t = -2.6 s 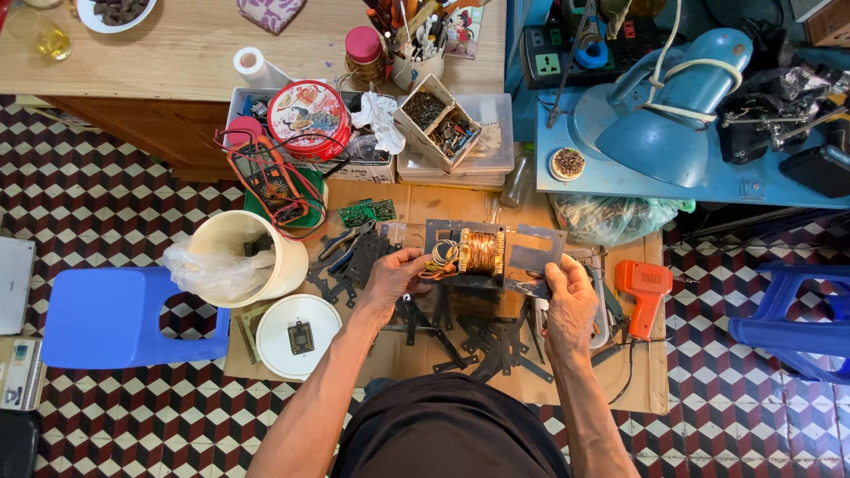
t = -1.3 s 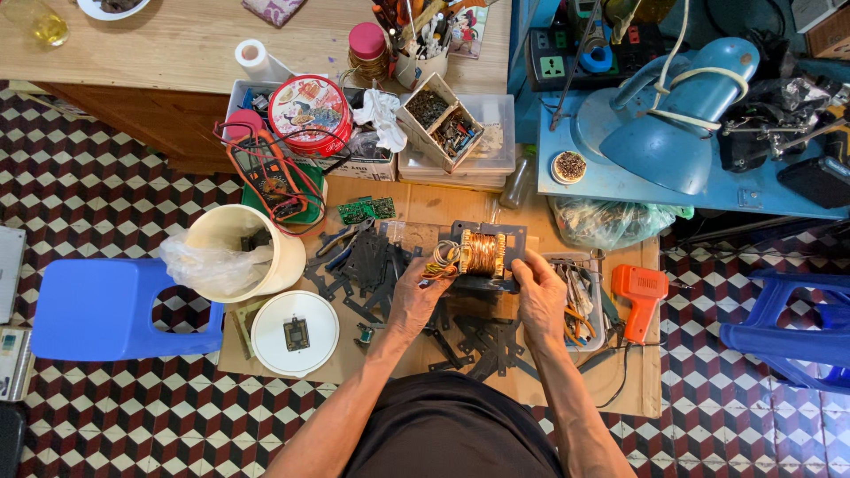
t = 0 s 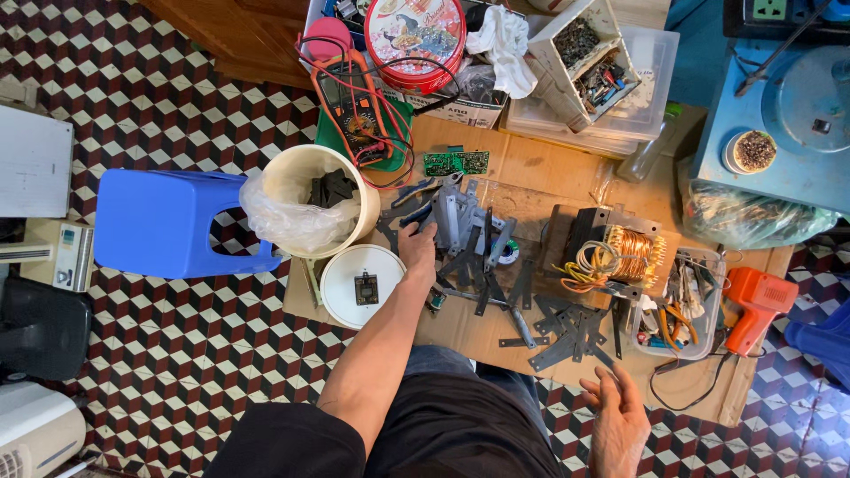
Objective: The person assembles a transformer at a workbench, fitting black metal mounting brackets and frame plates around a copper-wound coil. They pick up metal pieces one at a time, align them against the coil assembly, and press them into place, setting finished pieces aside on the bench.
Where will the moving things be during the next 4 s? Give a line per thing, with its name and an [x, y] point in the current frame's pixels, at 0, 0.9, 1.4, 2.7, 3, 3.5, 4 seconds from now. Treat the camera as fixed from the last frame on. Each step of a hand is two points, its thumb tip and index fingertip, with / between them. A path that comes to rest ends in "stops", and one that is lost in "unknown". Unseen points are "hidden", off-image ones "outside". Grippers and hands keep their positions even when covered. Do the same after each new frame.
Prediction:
dark E-shaped metal plate: [449, 219] [465, 255] [531, 329] [538, 228] [557, 225] [561, 222] [572, 221]
dark E-shaped metal plate: hidden [465, 258] [539, 334] [687, 308] [696, 315] stops
left hand: [434, 216]/[416, 218] [444, 264]/[445, 258] [505, 319]/[514, 322] [519, 236]/[514, 231] [541, 231]/[539, 231] [546, 229]/[539, 228] [555, 226]/[556, 228]
right hand: [608, 378]/[613, 366] [535, 325]/[526, 314] [556, 336]/[550, 330] [704, 325]/[687, 319] [720, 326]/[704, 316] [720, 314]/[701, 307] [723, 307]/[704, 298]

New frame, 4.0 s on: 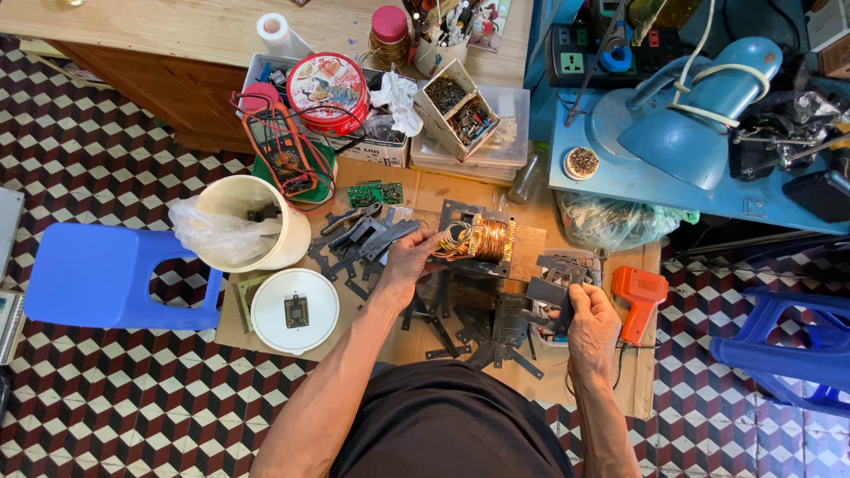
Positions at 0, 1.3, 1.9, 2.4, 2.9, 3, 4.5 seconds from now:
dark E-shaped metal plate: [558, 295] [526, 244] [522, 246] [510, 251] hidden hidden hidden
left hand: [443, 233]/[448, 237] [461, 260]/[462, 258] [460, 263]/[461, 259] [462, 264]/[464, 254] [465, 264]/[465, 253] [466, 264]/[466, 251] [350, 259]/[362, 250]
right hand: [576, 285]/[565, 282] [546, 237]/[546, 225] [538, 240]/[536, 230] [523, 244]/[524, 234] [508, 255]/[511, 233] [508, 262]/[517, 238] [528, 344]/[531, 350]

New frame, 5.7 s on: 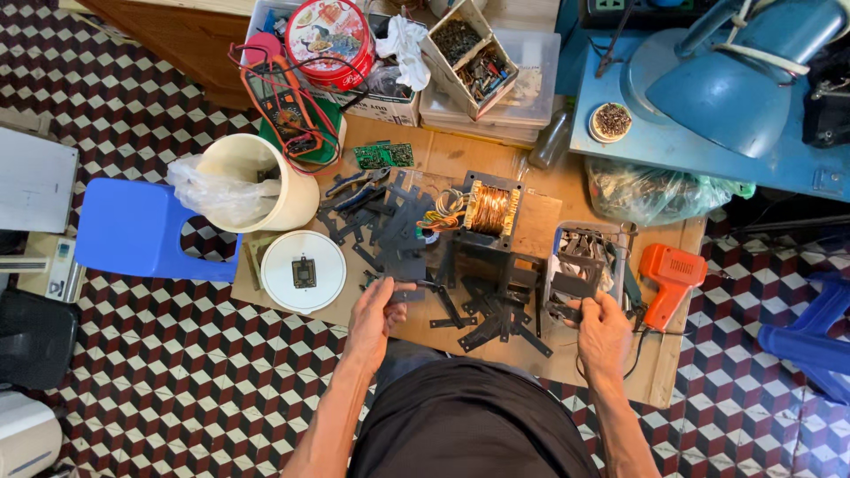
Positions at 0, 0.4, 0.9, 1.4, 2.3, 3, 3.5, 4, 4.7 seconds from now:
dark E-shaped metal plate: [402, 259] [438, 205] [449, 198] [462, 195] hidden hidden hidden hidden hidden
dark E-shaped metal plate: [580, 272] [570, 245] [568, 241] [564, 233] [531, 213] hidden hidden hidden hidden
left hand: [387, 282]/[399, 283] [421, 216]/[430, 217] [429, 210]/[437, 210] [443, 215]/[453, 205] [466, 233]/[472, 225] [388, 237]/[383, 225] [381, 245]/[378, 214] [390, 248]/[377, 221] [428, 287]/[426, 274]
right hand: [589, 297]/[578, 291] [586, 262]/[574, 251] [585, 257]/[573, 247] [582, 247]/[572, 237] [540, 222]/[539, 206] [545, 282]/[556, 267] [500, 306]/[525, 292] [504, 302]/[521, 300] [550, 308]/[554, 297]

